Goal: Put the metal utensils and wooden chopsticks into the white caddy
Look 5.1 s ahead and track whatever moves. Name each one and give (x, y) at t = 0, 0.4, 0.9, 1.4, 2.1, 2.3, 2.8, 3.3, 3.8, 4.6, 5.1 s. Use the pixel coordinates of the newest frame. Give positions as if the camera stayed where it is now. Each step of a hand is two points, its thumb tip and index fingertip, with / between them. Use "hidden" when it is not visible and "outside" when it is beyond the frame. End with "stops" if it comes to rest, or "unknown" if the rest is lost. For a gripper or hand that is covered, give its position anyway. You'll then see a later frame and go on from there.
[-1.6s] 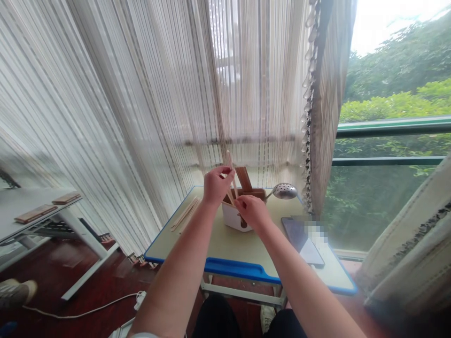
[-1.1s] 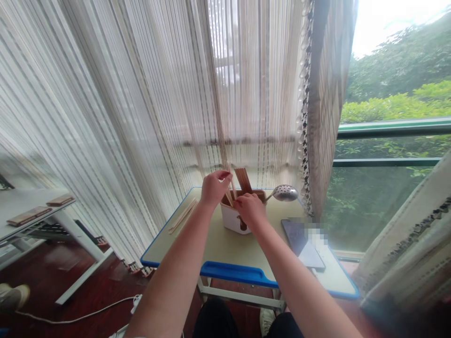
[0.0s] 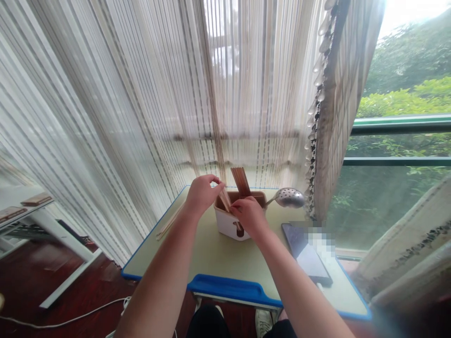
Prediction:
light wooden chopstick: hidden hidden hidden (174, 225) (174, 225) (179, 218) (190, 216) (191, 218) (191, 217) (189, 223) (229, 183)
left hand: (224, 184)/(221, 185) (223, 185)/(221, 179) (178, 216)/(178, 210) (164, 245)/(169, 241) (162, 243)/(167, 241) (163, 241)/(169, 239) (173, 242)/(176, 239) (181, 249)/(179, 248) (182, 247)/(184, 245) (188, 252)/(190, 255) (224, 223)/(222, 220)
right hand: (232, 208)/(230, 208) (233, 208)/(230, 209) (204, 224)/(199, 208) (200, 242)/(198, 235) (201, 242)/(199, 239) (200, 241)/(199, 237) (192, 220)/(193, 215) (183, 230)/(183, 228) (186, 229)/(183, 228) (179, 230)/(181, 230) (220, 190)/(221, 199)

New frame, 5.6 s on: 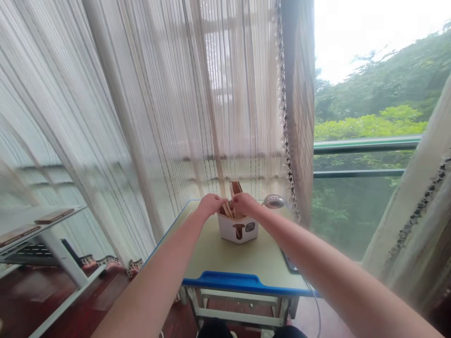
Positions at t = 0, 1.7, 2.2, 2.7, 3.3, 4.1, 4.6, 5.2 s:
left hand: (227, 199)/(222, 205) (227, 199)/(225, 195) (227, 197)/(223, 201) (228, 198)/(227, 199) (228, 202)/(228, 203) (228, 207)/(226, 207) (209, 218)/(208, 213) (180, 247)/(180, 247)
right hand: (231, 203)/(234, 208) (232, 208)/(231, 211) (231, 210)/(229, 209) (233, 205)/(233, 206) (233, 207)/(227, 206) (231, 206)/(225, 205) (230, 202)/(226, 199) (198, 233)/(194, 231)

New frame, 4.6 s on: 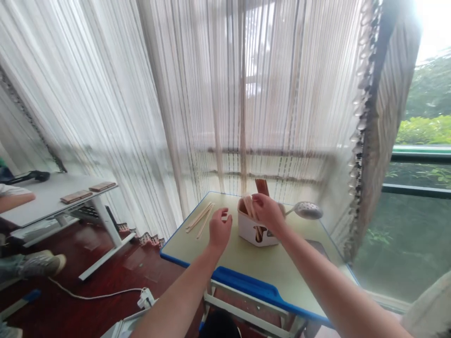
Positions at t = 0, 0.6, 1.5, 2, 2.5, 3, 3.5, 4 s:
light wooden chopstick: (204, 223) (204, 223) (212, 225) (214, 229) (218, 205) (241, 184) (245, 179) (249, 180)
left hand: (230, 214)/(229, 209) (198, 236)/(198, 236) (195, 234)/(198, 236) (202, 240)/(200, 236) (214, 224)/(217, 222) (239, 199)/(237, 198) (243, 198)/(244, 196) (246, 196)/(244, 193)
right hand: (256, 202)/(251, 197) (216, 226)/(212, 223) (213, 223)/(215, 217) (213, 219)/(214, 217) (213, 185)/(212, 191) (243, 162)/(242, 166) (251, 155)/(250, 157) (253, 161)/(252, 164)

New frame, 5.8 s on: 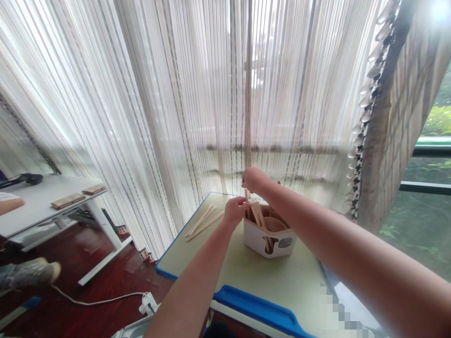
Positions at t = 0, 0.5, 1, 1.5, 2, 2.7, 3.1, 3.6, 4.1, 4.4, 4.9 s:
light wooden chopstick: (205, 226) (205, 226) (205, 226) (205, 226) (206, 226) (212, 223) stops
left hand: (249, 202)/(248, 201) (208, 224)/(210, 217) (200, 235)/(202, 234) (200, 236)/(202, 236) (199, 236)/(202, 236) (204, 234)/(206, 234) stops
right hand: (243, 187)/(245, 186) (221, 189)/(218, 187) (219, 227)/(215, 217) (219, 230)/(215, 221) (218, 229)/(214, 222) (220, 219)/(219, 216) stops

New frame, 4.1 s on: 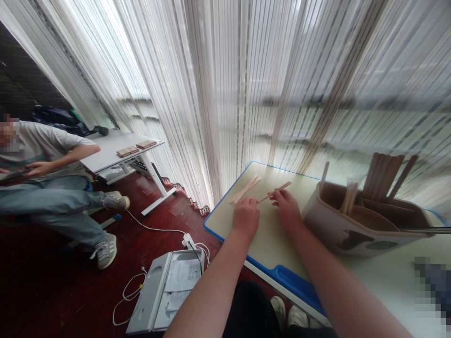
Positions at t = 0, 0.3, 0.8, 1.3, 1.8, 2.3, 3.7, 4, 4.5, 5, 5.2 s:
light wooden chopstick: (271, 194) (272, 195) (273, 195) (274, 195) (272, 188) (343, 156) (331, 168) (327, 173) (326, 176) (325, 181) (325, 181)
left hand: (255, 209)/(257, 205) (255, 208)/(258, 204) (255, 209)/(258, 204) (257, 209)/(260, 205) (259, 210)/(263, 204) (329, 186)/(331, 181) (329, 184)/(327, 181) (329, 181)/(326, 178) (329, 184)/(324, 182) (275, 187)/(274, 181) (250, 198)/(249, 188)
right hand: (275, 190)/(273, 192) (276, 190)/(274, 190) (278, 193)/(276, 192) (279, 193)/(277, 192) (278, 185)/(274, 187) (391, 106)/(384, 110) (349, 144)/(345, 144) (339, 152)/(334, 150) (344, 157)/(336, 156) (327, 156)/(318, 152) (286, 171)/(278, 168)

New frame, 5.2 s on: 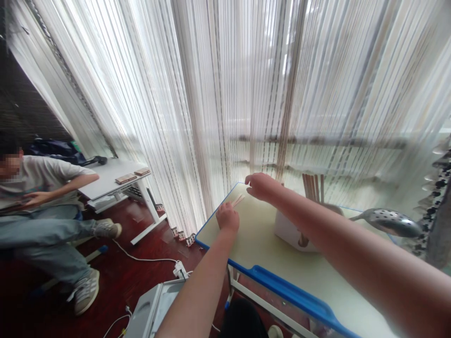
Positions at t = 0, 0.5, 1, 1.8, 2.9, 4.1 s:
light wooden chopstick: (237, 203) (237, 203) (231, 203) (233, 205) (236, 204) (250, 205)
left hand: (233, 211)/(232, 204) (223, 215)/(225, 214) (223, 210)/(224, 208) (226, 208)/(223, 206) (223, 210)/(222, 210) (241, 218)/(242, 222)
right hand: (250, 188)/(247, 186) (241, 210)/(236, 206) (244, 209)/(242, 202) (243, 206)/(240, 205) (248, 204)/(245, 206) (253, 200)/(252, 201)

